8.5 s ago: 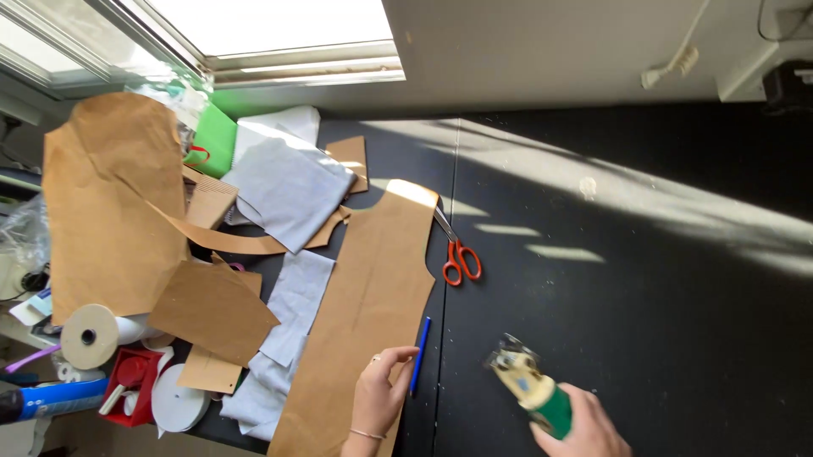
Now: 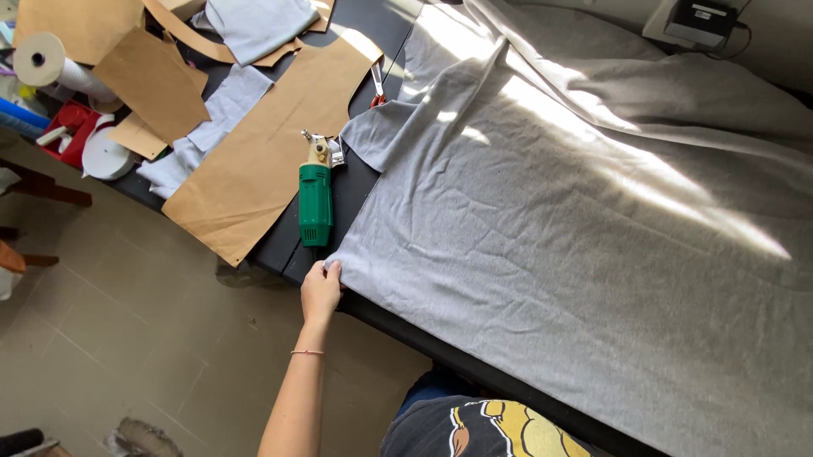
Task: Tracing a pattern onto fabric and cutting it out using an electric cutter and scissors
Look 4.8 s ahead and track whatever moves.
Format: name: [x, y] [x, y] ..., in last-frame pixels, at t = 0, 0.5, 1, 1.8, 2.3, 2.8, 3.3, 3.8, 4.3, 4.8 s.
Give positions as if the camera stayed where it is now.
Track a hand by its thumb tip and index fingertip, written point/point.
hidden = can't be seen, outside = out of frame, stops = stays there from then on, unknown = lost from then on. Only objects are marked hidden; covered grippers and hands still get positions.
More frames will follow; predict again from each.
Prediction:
blue pen: hidden hidden hidden [313, 167] [313, 167] [313, 167] [290, 164] [402, 185] [661, 346] [644, 286]
long brown paper pattern: [273, 146] [273, 146] [273, 146] [273, 146] [273, 146] [273, 146] [202, 119] [186, 54] [530, 198] [500, 249]
large gray fabric: [584, 228] [585, 216] [593, 207] [561, 200] [555, 177] stops
left hand: [337, 265]/[334, 266] [335, 280]/[329, 265] [408, 115]/[402, 108] [450, 122]/[453, 115] [372, 283]/[348, 255] [191, 245]/[184, 248] [93, 174]/[102, 183] [38, 150]/[45, 138] [366, 278]/[371, 287] [348, 272]/[339, 247]

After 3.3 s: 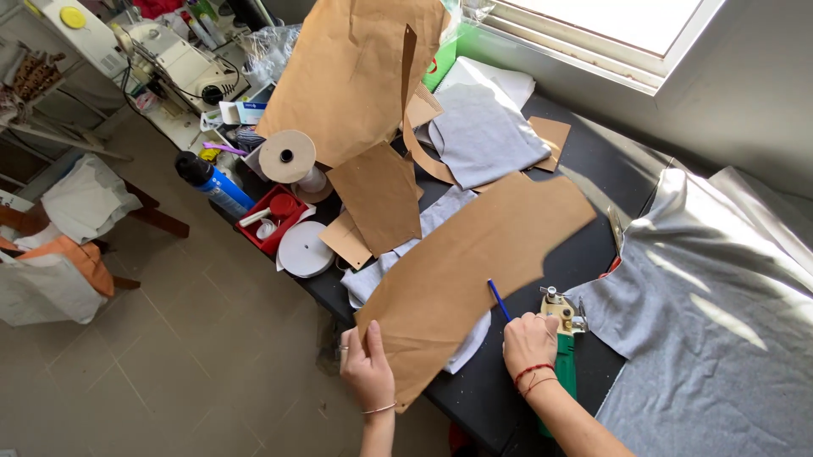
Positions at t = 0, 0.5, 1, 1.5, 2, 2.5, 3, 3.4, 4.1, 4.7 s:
blue pen: [503, 308] [743, 429] outside outside outside outside outside outside outside outside
long brown paper pattern: [467, 269] [581, 261] outside outside outside outside outside stops
left hand: [372, 330]/[370, 335] [501, 417]/[500, 395] outside outside outside/[613, 429] outside outside outside outside outside
right hand: [521, 337]/[519, 341] [677, 417]/[677, 414] outside outside outside outside outside outside outside outside

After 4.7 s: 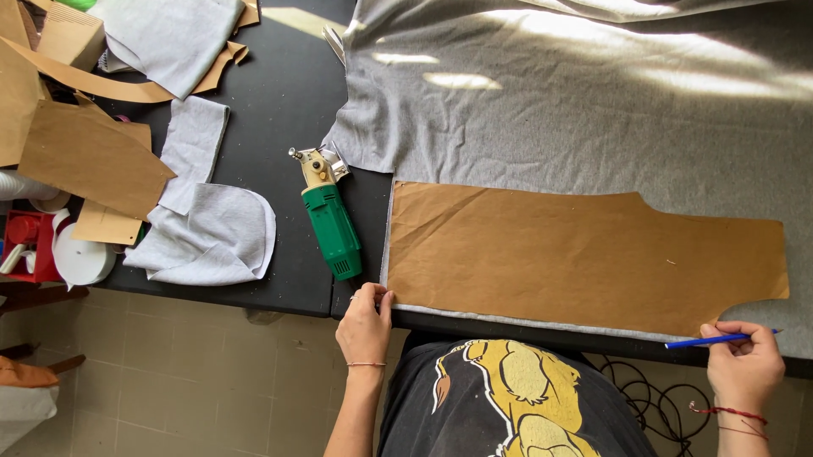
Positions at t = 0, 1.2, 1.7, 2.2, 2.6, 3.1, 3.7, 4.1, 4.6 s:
blue pen: [718, 339] [715, 341] [580, 261] [386, 264] [397, 160] [440, 170] [703, 188] [711, 204] outside
long brown paper pattern: [578, 258] [572, 259] [575, 252] [562, 255] stops
left hand: [389, 295]/[382, 297] [393, 292]/[390, 290] [452, 298]/[435, 256] [444, 298]/[436, 271] [449, 296]/[426, 241] [456, 243]/[429, 190] [470, 243]/[457, 195] [655, 233]/[663, 219] [687, 256]/[698, 238]
right hand: [707, 328]/[724, 328] [707, 328]/[722, 331] [536, 259]/[534, 254] [377, 279]/[377, 280] [382, 180]/[385, 180] [426, 169]/[423, 169] [671, 184]/[669, 188] [686, 194]/[682, 193] outside

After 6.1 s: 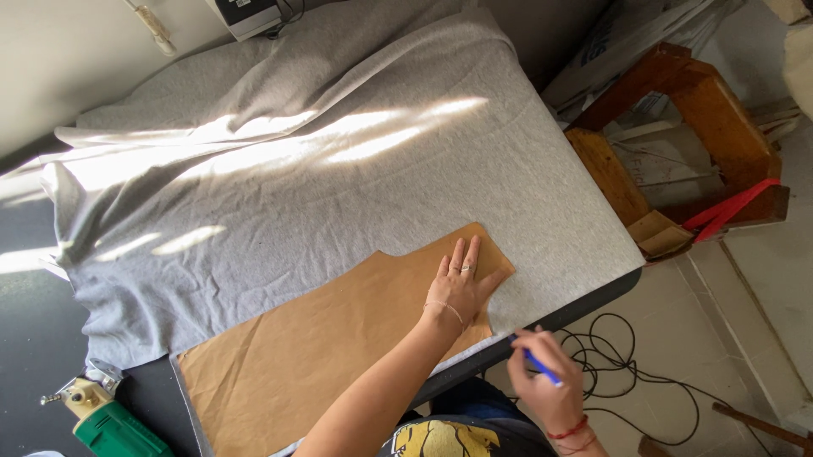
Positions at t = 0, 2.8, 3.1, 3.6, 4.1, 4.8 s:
green electric fabric cutter: [109, 427] [109, 427] [109, 427] [134, 427] [138, 453] [555, 452]
blue pen: [537, 363] [576, 239] stops
left hand: [462, 300]/[502, 270] outside outside outside outside [419, 451]/[426, 452]
right hand: [520, 344]/[516, 342] outside outside outside/[131, 432] outside/[121, 446] outside/[541, 453]

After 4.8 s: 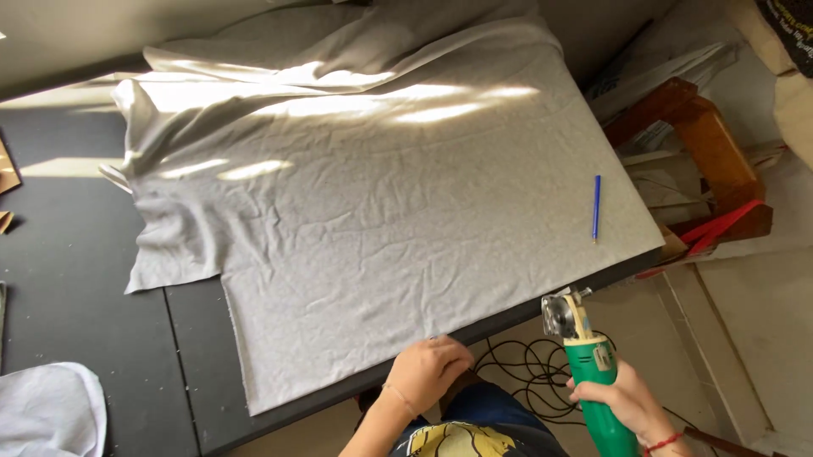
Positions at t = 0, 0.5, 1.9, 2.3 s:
green electric fabric cutter: [589, 368] [592, 352] [555, 278] [577, 268]
left hand: [467, 358]/[471, 363] [516, 304]/[531, 295] [512, 284]/[520, 280] [509, 281]/[520, 279]
right hand: [574, 391]/[575, 374] [588, 362]/[591, 347] [543, 251]/[556, 267] [560, 246]/[574, 253]

